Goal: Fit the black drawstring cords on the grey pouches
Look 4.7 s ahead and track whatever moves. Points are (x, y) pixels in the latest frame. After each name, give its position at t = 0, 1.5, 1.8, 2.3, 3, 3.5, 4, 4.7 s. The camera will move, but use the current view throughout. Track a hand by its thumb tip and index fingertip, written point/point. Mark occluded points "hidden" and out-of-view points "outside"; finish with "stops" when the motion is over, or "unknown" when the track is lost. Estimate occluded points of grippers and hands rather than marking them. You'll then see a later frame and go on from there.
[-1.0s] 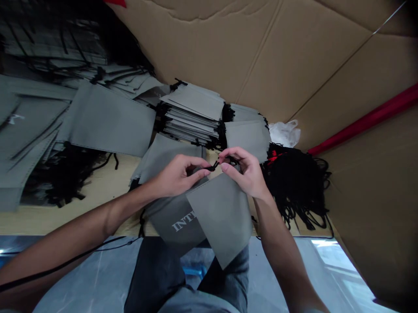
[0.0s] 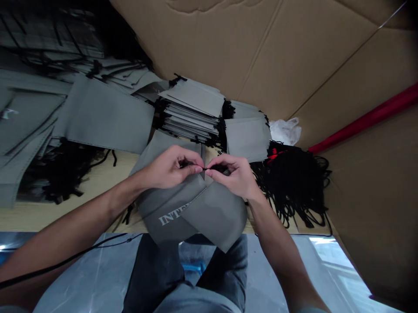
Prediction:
grey drawstring pouch with white logo: (168, 211) (177, 204) (176, 204) (175, 205) (175, 205) (175, 205) (175, 205) (172, 211)
grey drawstring pouch: (217, 212) (220, 202) (215, 202) (214, 201) (213, 202) (213, 202) (213, 202) (218, 207)
left hand: (207, 170)/(203, 174) (207, 157)/(205, 150) (208, 157)/(205, 153) (209, 158)/(205, 155) (209, 159)/(206, 155) (209, 159)/(207, 156) (210, 160)/(207, 155) (207, 168)/(205, 173)
right hand: (206, 172)/(207, 168) (216, 165)/(214, 160) (214, 164)/(214, 160) (216, 164)/(216, 161) (215, 164)/(215, 160) (215, 165)/(215, 156) (215, 165)/(213, 157) (208, 171)/(207, 168)

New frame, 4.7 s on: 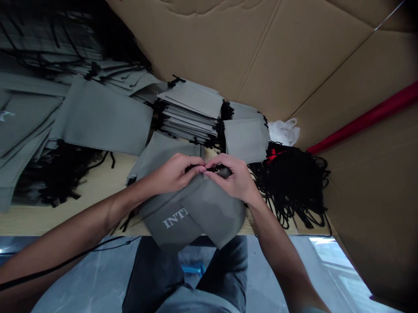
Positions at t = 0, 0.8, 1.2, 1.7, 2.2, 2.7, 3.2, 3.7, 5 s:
grey drawstring pouch: (217, 209) (219, 214) (221, 218) (213, 205) (211, 203) (214, 206) (213, 210) (211, 216) (214, 206)
left hand: (206, 169)/(204, 174) (205, 173)/(199, 182) (207, 172)/(199, 182) (209, 170)/(209, 164) (206, 166)/(206, 168) (202, 166)/(202, 174) (201, 168)/(198, 179) (205, 169)/(200, 179) (203, 161)/(204, 161)
right hand: (207, 172)/(206, 169) (209, 173)/(211, 169) (209, 174)/(211, 167) (212, 167)/(211, 162) (215, 164)/(212, 161) (213, 167)/(210, 165) (205, 174)/(204, 168) (207, 173)/(207, 167) (216, 165)/(206, 159)

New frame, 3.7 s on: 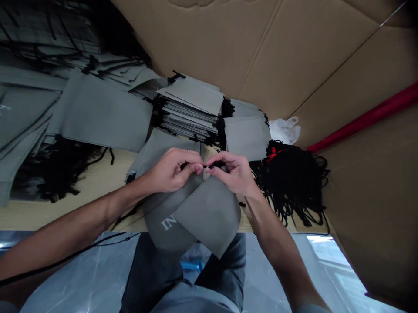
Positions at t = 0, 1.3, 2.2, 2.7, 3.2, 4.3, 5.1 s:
grey drawstring pouch with white logo: (167, 214) (169, 209) (168, 210) (172, 207) (172, 207) (168, 219) (208, 195)
grey drawstring pouch: (210, 213) (213, 203) (214, 206) (218, 206) (218, 206) (211, 217) (271, 229)
left hand: (205, 166)/(199, 177) (202, 159)/(203, 159) (203, 155)/(200, 155) (204, 158)/(202, 157) (205, 159)/(202, 158) (206, 163)/(204, 154) (161, 178)/(173, 184)
right hand: (207, 170)/(206, 164) (215, 163)/(206, 157) (210, 167)/(206, 163) (211, 168)/(210, 160) (211, 167)/(211, 161) (204, 166)/(206, 162) (223, 168)/(213, 159)

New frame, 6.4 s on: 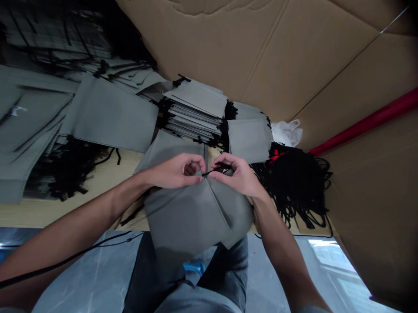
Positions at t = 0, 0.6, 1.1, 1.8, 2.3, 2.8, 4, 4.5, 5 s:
grey drawstring pouch with white logo: (183, 222) (187, 211) (189, 212) (188, 216) (186, 220) (187, 223) (192, 217) (194, 213) (190, 212)
left hand: (205, 183)/(204, 177) (211, 170)/(208, 163) (211, 162)/(206, 158) (208, 167)/(209, 165) (203, 172)/(206, 170) (207, 175)/(206, 171) (204, 169)/(206, 167) (207, 170)/(208, 163) (212, 169)/(210, 166)
right hand: (209, 176)/(211, 168) (214, 165)/(214, 162) (214, 166)/(216, 164) (214, 167)/(211, 164) (211, 170)/(207, 167) (211, 170)/(209, 166) (213, 169)/(211, 162) (214, 167)/(214, 163) (216, 169)/(216, 153)

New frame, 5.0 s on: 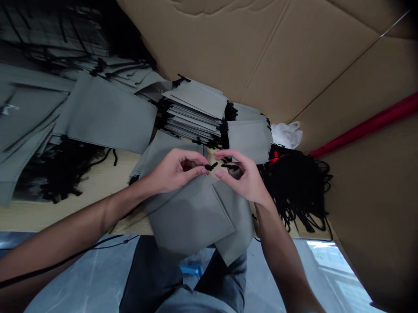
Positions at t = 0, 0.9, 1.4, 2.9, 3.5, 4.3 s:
grey drawstring pouch with white logo: (188, 216) (184, 216) (182, 219) (179, 216) stops
grey drawstring pouch: (238, 219) (233, 213) (236, 210) (238, 206) (243, 200) (250, 200)
left hand: (211, 172)/(210, 168) (209, 174)/(208, 172) (209, 177)/(209, 176) (205, 172)/(203, 172) (205, 172)/(203, 172) (203, 174)/(203, 177)
right hand: (215, 172)/(215, 155) (215, 169)/(213, 159) (231, 159)/(226, 158) (235, 168)/(229, 172) (223, 178)/(216, 183) (208, 177)/(207, 174)

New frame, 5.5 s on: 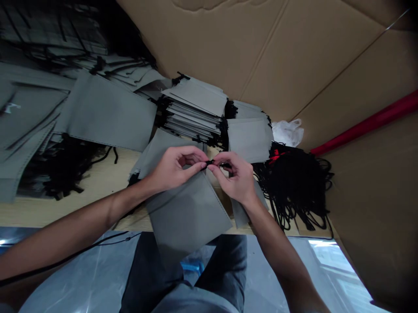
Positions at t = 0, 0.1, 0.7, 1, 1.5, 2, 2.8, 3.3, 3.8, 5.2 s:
grey drawstring pouch with white logo: (186, 216) (186, 215) (179, 222) (177, 224) (181, 222) (190, 214) (183, 211) (180, 213) (173, 218) (166, 237)
grey drawstring pouch: (246, 204) (245, 204) (245, 204) (245, 205) (241, 210) (243, 209) (242, 208) (242, 209) (240, 212) (241, 214)
left hand: (209, 167)/(208, 162) (208, 167)/(207, 162) (201, 170)/(205, 171) (201, 172)/(204, 173) (203, 172)/(205, 171) (211, 172)/(209, 163) (204, 168)/(208, 169) (206, 170)/(206, 173) (203, 176)/(202, 181) (207, 181)/(196, 191)
right hand: (210, 167)/(214, 163) (212, 167)/(210, 164) (211, 172)/(208, 168) (208, 173)/(206, 169) (208, 173)/(209, 167) (212, 167)/(214, 163) (212, 164)/(213, 163) (206, 177)/(208, 169) (208, 177)/(210, 172) (210, 182)/(213, 177)

